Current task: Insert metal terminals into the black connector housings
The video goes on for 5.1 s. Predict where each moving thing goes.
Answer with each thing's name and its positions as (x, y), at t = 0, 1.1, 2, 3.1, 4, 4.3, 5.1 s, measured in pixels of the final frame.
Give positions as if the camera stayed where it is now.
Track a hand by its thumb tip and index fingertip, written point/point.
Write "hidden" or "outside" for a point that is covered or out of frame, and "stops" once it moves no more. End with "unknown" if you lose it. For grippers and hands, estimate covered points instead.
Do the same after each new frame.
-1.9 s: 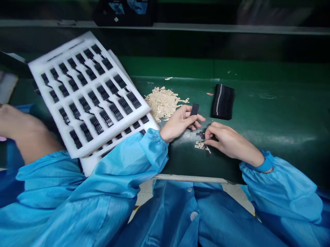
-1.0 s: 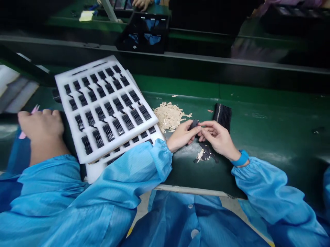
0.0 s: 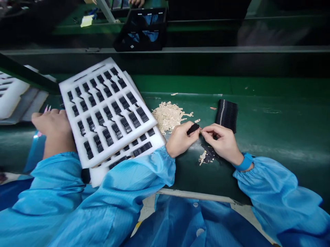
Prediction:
flat black connector housing: (193, 128) (191, 127) (177, 117) (191, 125) (199, 129) (201, 130) (203, 131)
thin black metal terminal strip: (201, 130) (203, 130) (202, 129) (210, 127) (209, 127) (208, 128) (208, 130)
left hand: (197, 131)/(195, 134) (198, 131)/(198, 131) (187, 117)/(185, 117) (196, 127)/(195, 127) unknown
right hand: (204, 133)/(202, 134) (206, 130)/(206, 131) (208, 130)/(206, 132) (211, 124)/(210, 134) (206, 129)/(210, 129) (205, 131)/(208, 131) (206, 132)/(209, 134)

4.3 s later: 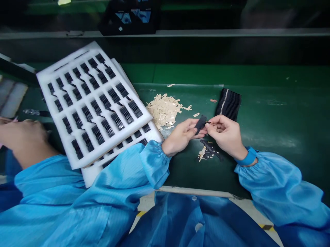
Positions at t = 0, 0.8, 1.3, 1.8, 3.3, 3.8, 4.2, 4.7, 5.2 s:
flat black connector housing: (201, 124) (202, 125) (202, 125) (202, 123) (201, 127) (201, 128) (200, 132) (202, 125) (203, 126)
left hand: (202, 130)/(204, 123) (204, 130)/(205, 124) (203, 130)/(205, 123) (207, 130)/(205, 124) (205, 132)/(201, 124) (203, 131)/(203, 123) (202, 132)/(209, 122) (203, 127)/(205, 116) (202, 129)/(207, 118)

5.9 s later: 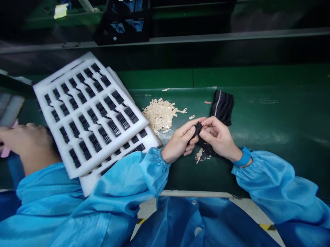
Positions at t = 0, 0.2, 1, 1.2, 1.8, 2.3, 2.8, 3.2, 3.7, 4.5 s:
flat black connector housing: (197, 130) (197, 129) (198, 130) (198, 129) (197, 130) (201, 137) (201, 136) (198, 128) (198, 128) (237, 83)
left hand: (197, 127)/(202, 118) (197, 127)/(202, 119) (198, 127)/(197, 131) (198, 127)/(196, 131) (198, 126)/(196, 131) (202, 134)/(195, 138) (202, 133)/(195, 137) (196, 130)/(196, 130) (195, 130)/(196, 130) (190, 121)/(194, 125)
right hand: (199, 132)/(202, 128) (198, 132)/(201, 130) (204, 125)/(206, 127) (204, 125)/(206, 127) (204, 122)/(203, 121) (205, 131)/(199, 134) (202, 133)/(195, 133) (198, 132)/(202, 127) (199, 128)/(202, 128) (211, 117)/(211, 115)

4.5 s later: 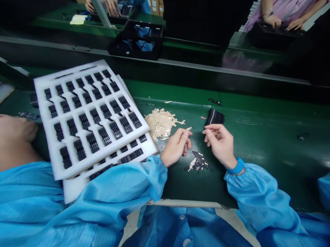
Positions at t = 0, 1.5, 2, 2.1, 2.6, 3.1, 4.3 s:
thin black metal terminal strip: hidden hidden hidden hidden hidden (198, 156) (197, 138)
left hand: (188, 131)/(190, 136) (190, 134)/(193, 138) (191, 134)/(193, 139) (190, 135)/(194, 139) (191, 135)/(194, 139) (186, 126)/(186, 129) (193, 139)/(193, 139)
right hand: (206, 130)/(206, 129) (212, 135)/(211, 135) (213, 136)/(213, 136) (212, 136)/(213, 134) (212, 134)/(212, 134) (199, 163)/(197, 153) (201, 138)/(200, 142)

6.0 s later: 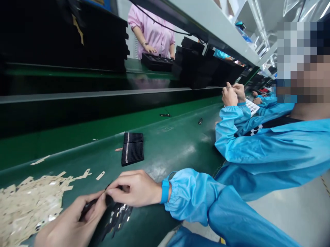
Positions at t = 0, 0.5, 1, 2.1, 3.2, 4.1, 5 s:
flat black connector housing: hidden (90, 206) (78, 200) (92, 208) (56, 209) (78, 204) (84, 203)
thin black metal terminal strip: (107, 188) (107, 187) (102, 184) hidden (102, 188) (106, 185) (114, 179)
right hand: (107, 194)/(107, 195) (108, 194)/(108, 195) (114, 186)/(114, 192) (114, 192)/(111, 196) (109, 184)/(101, 185) (109, 181)/(114, 182) (112, 182)/(120, 178)

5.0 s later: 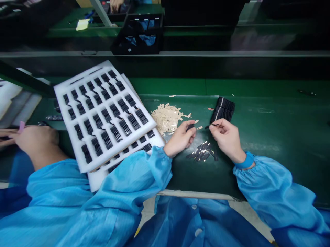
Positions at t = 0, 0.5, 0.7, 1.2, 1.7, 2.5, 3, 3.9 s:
flat black connector housing: (191, 129) (193, 130) (198, 122) (203, 130) (203, 130) (203, 130) (204, 129) (202, 127)
right hand: (207, 128)/(211, 128) (213, 125)/(215, 123) (211, 127)/(214, 127) (204, 132)/(208, 132) (205, 132)/(208, 133) (204, 132)/(208, 133) (206, 132)/(208, 134) (211, 126)/(208, 124)

